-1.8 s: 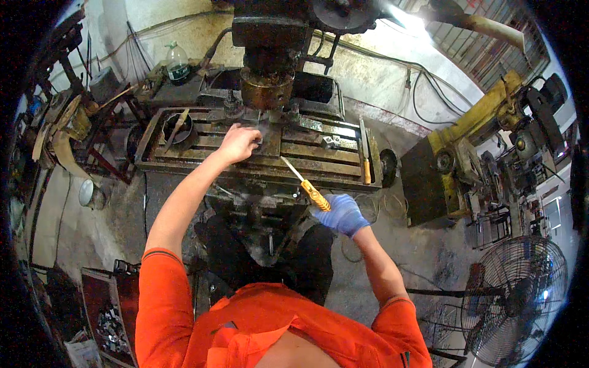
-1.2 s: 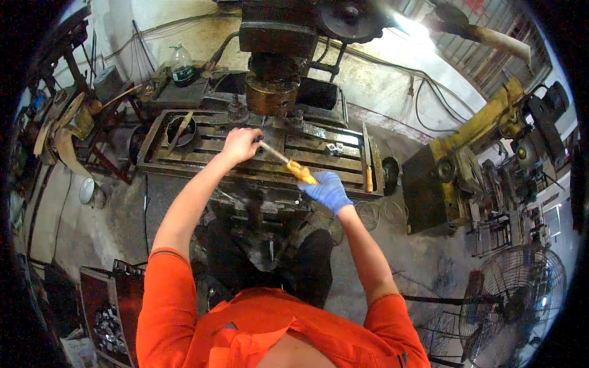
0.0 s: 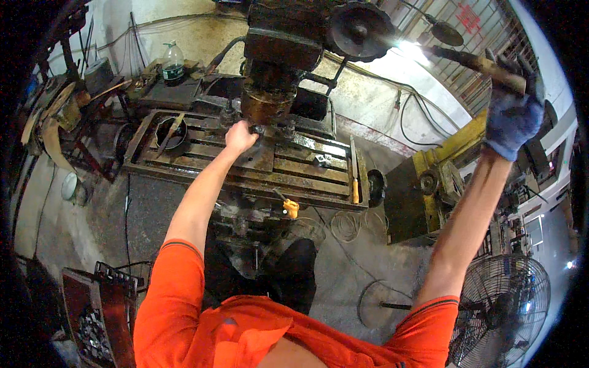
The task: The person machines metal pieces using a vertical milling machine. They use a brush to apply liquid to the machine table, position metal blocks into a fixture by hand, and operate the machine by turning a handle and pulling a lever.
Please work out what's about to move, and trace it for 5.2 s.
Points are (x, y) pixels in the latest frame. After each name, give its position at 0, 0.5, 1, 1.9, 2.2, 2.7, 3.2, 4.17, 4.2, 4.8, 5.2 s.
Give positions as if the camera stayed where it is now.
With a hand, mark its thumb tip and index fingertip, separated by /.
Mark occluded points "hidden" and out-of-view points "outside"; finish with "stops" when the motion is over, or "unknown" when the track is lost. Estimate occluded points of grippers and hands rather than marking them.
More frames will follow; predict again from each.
milling machine feed lever: (465, 59) (426, 112) (422, 114) (414, 119) (407, 121) (400, 127) (404, 124) (441, 111) (443, 108) (470, 73) (470, 73)
left hand: (256, 137)/(249, 131) (254, 136)/(244, 132) (256, 136)/(246, 131) (221, 150)/(224, 139) (160, 181)/(161, 169) (114, 199)/(114, 192) (73, 236)/(73, 231) (100, 284)/(101, 281) (101, 286)/(103, 284) (106, 301)/(119, 295) (68, 285)/(72, 286)
right hand: (508, 72)/(510, 59) (475, 167)/(454, 155) (464, 164)/(447, 156) (448, 175)/(433, 167) (444, 177)/(426, 164) (425, 181)/(410, 173) (437, 182)/(419, 175) (474, 146)/(478, 135) (480, 143)/(483, 131) (427, 177)/(435, 167) (291, 215)/(292, 212)

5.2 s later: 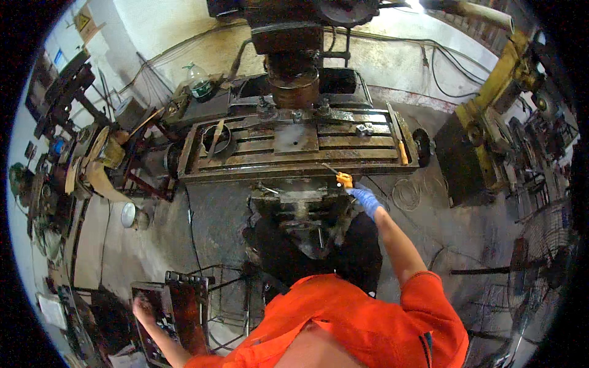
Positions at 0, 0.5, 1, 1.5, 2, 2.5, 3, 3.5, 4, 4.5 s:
yellow air blow gun: (343, 178) (378, 156) (311, 130) (325, 198) (344, 161) (343, 179) stops
milling machine feed lever: (457, 8) (457, 8) (457, 8) (457, 8) (457, 8) (457, 8) (457, 8) (447, 5) (428, 38) (419, 50)
small metal block: hidden (160, 228) (207, 207) (265, 172) (297, 126) (290, 127) (298, 117) (296, 115) stops
left hand: (136, 296)/(140, 296) (153, 228)/(156, 225) (198, 200)/(201, 197) (264, 173)/(268, 159) (290, 135)/(297, 121) (288, 134)/(289, 123) (297, 124)/(292, 117) (298, 122)/(290, 115) (296, 121)/(286, 122) (295, 121)/(285, 123)
right hand: (348, 189)/(349, 187) (361, 171)/(370, 161) (318, 141)/(327, 140) (333, 214)/(352, 207) (344, 173)/(346, 166) (347, 186)/(354, 180) (397, 171)/(400, 166) (519, 21)/(506, 8) (510, 77)/(491, 71) (488, 95)/(472, 91)

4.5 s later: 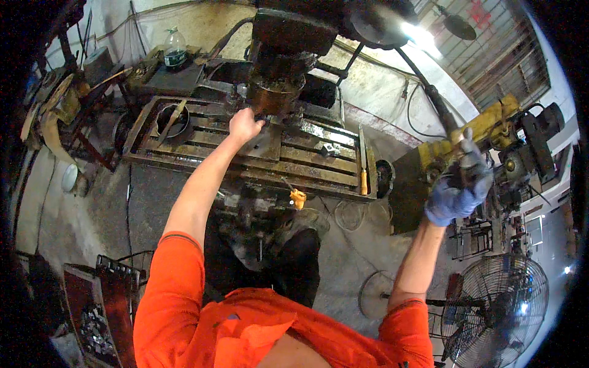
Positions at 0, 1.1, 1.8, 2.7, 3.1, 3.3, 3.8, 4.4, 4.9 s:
milling machine feed lever: (439, 106) (439, 110) (432, 110) (418, 117) (428, 118) (432, 119) (448, 114) (473, 83) (492, 57)
wooden-handled brush: (171, 120) (233, 123) (252, 123) (174, 121) stops
left hand: (263, 122)/(251, 122) (219, 131)/(220, 126) (244, 129)/(244, 123) (173, 138)/(170, 125) (119, 163)/(110, 153) (69, 217)/(64, 214) (89, 281)/(84, 282) (110, 295)/(108, 297) (110, 302)/(110, 305)
right hand: (482, 168)/(465, 156) (477, 172)/(461, 162) (470, 182)/(450, 163) (446, 179)/(429, 170) (459, 189)/(444, 162) (463, 191)/(453, 157) (480, 182)/(482, 156) (537, 168)/(537, 116) (308, 212)/(309, 210)

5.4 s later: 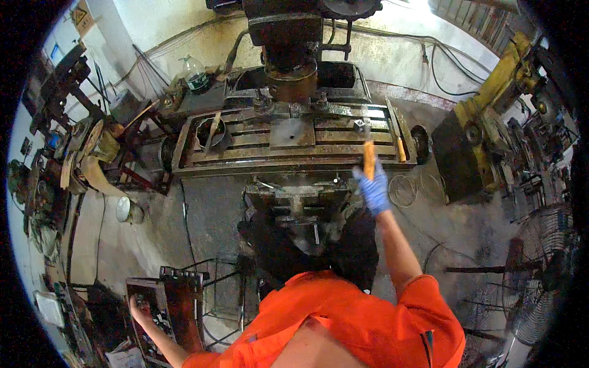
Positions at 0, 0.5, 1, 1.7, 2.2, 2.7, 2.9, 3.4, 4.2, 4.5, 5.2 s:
yellow air blow gun: (369, 156) (311, 126) (299, 209) (333, 137) (326, 122) (348, 154) (339, 161) (343, 173) stops
milling machine feed lever: (465, 2) (465, 2) (465, 2) (465, 2) (465, 2) (465, 2) (465, 2) (465, 2) outside (444, 45) (433, 54)
small metal block: hidden (141, 237) (226, 190) (263, 174) (253, 173) (279, 132) (285, 126) (292, 117) (295, 106) stops
left hand: (131, 297)/(135, 296) (131, 235)/(134, 231) (219, 181)/(225, 178) (257, 168)/(257, 168) (257, 174)/(253, 175) (280, 138)/(278, 130) (283, 133)/(282, 125) (291, 125)/(289, 118) (297, 113)/(290, 104) (294, 116)/(285, 113) (226, 128)/(215, 114)
right hand: (355, 170)/(362, 161) (318, 139)/(325, 138) (309, 227)/(327, 219) (337, 154)/(354, 155) (324, 139)/(342, 140) (345, 170)/(348, 165) (337, 173)/(339, 166) (359, 196)/(366, 191) unknown

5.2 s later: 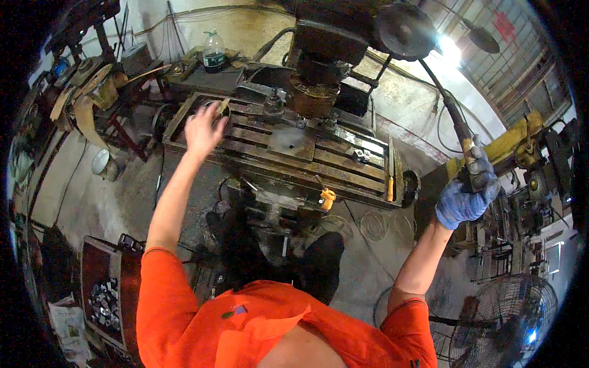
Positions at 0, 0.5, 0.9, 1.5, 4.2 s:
milling machine feed lever: (454, 112) (455, 112) (454, 113) (445, 117) (500, 69)
wooden-handled brush: (219, 110) (231, 128) (284, 118) (293, 129) (217, 106)
left hand: (225, 118)/(219, 101) (224, 133)/(225, 128) (279, 122)/(278, 117) (275, 135)/(280, 132) (205, 115)/(203, 112)
right hand: (487, 178)/(473, 177) (493, 176)/(477, 173) (493, 184)/(476, 181) (481, 187)/(460, 185) (431, 195)/(427, 189)

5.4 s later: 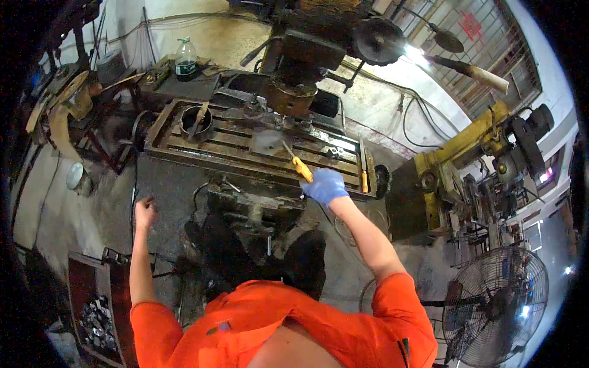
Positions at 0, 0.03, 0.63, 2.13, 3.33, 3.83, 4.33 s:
yellow air blow gun: (301, 167) (299, 163) (304, 148) (261, 228) (264, 231) (240, 233) (280, 223)
small metal block: hidden hidden hidden hidden hidden (147, 198) (226, 177)
left hand: (149, 205)/(151, 198) (154, 204)/(156, 197) (183, 191)/(183, 188) (115, 285)/(112, 281) (81, 273)/(80, 274) (138, 195)/(144, 186) (233, 177)/(230, 176)
right hand: (304, 184)/(315, 178) (302, 181)/(313, 177) (303, 163)/(315, 165) (265, 246)/(271, 237) (271, 248)/(278, 239) (244, 252)/(249, 237) (286, 237)/(300, 235)

